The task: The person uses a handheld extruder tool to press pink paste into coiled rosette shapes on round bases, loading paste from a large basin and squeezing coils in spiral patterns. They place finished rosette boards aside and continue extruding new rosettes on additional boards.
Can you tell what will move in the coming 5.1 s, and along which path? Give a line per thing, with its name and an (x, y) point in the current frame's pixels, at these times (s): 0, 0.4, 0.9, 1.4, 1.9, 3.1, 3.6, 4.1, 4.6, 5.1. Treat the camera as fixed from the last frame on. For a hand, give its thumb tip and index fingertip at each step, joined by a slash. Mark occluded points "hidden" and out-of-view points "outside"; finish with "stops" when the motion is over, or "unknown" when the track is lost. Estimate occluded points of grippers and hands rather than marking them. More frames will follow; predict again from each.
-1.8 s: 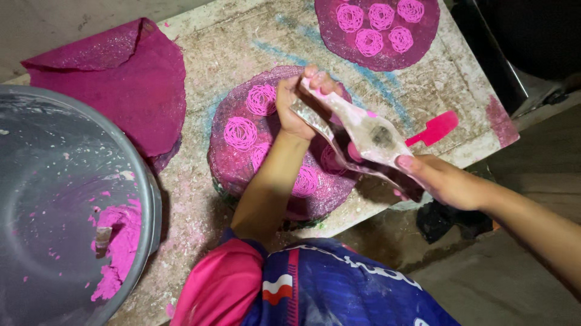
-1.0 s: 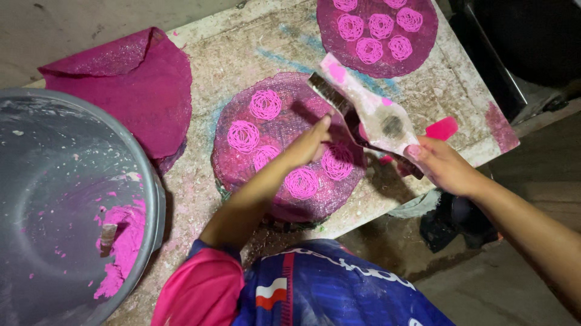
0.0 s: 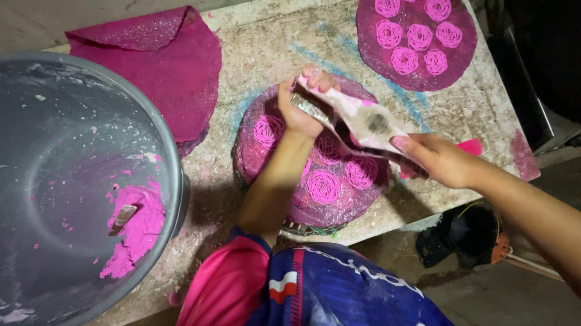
metal handheld paste extruder: (370, 129) (368, 121) (370, 114) (390, 137) (399, 112) (413, 86) (353, 82) (349, 83) (362, 74) (433, 92)
left hand: (288, 75)/(303, 77) (288, 72)/(304, 73) (315, 97)/(331, 114) (311, 65)/(343, 68) (317, 48)/(337, 65) (349, 85)/(353, 92) (263, 23)/(288, 43) (266, 31)/(285, 48) (307, 40)/(338, 60) (244, 102)/(243, 93)
right hand: (397, 140)/(401, 169) (395, 135)/(400, 162) (397, 129)/(394, 147) (420, 144)/(399, 172) (421, 125)/(426, 155) (431, 106)/(430, 127) (378, 96)/(381, 113) (373, 94)/(379, 111) (383, 89)/(390, 103) (433, 123)/(430, 132)

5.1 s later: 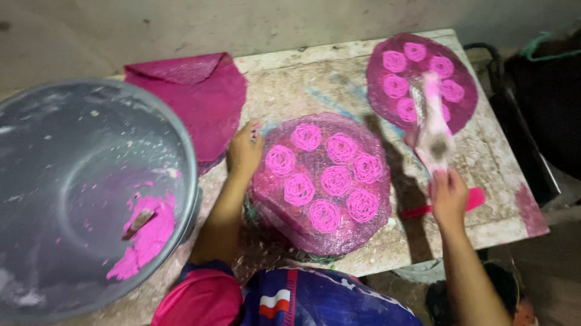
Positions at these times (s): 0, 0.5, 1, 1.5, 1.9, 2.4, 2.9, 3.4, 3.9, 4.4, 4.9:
metal handheld paste extruder: (435, 140) (413, 217) (427, 240) (427, 240) (427, 240) (427, 240) (411, 220) (458, 200) (474, 195) (459, 201) outside
round mesh sheet with pink rosettes: (320, 184) (320, 184) (320, 183) (320, 178) (412, 166) (462, 155) (458, 151) stops
plain round pink mesh sheet: (198, 107) (198, 107) (198, 107) (198, 107) (198, 107) (198, 107) (198, 107) (204, 95) (308, 113) (318, 179) (307, 202)
left hand: (263, 135)/(262, 127) (250, 183)/(245, 169) (255, 168)/(252, 167) (256, 161)/(254, 158) (355, 130)/(353, 133) (380, 117)/(375, 109) (222, 140)/(206, 121) (233, 121)/(224, 120) (242, 116)/(232, 90) (257, 179)/(245, 159) (310, 310)/(320, 286)
right hand: (436, 169)/(434, 177) (419, 237)/(440, 241) (383, 165)/(382, 164) (382, 151)/(385, 149) (486, 144)/(486, 139) (525, 164)/(531, 157) (385, 215)/(410, 188) (425, 186)/(458, 167) (446, 218)/(473, 203) (436, 225)/(462, 206) (332, 316)/(329, 276)

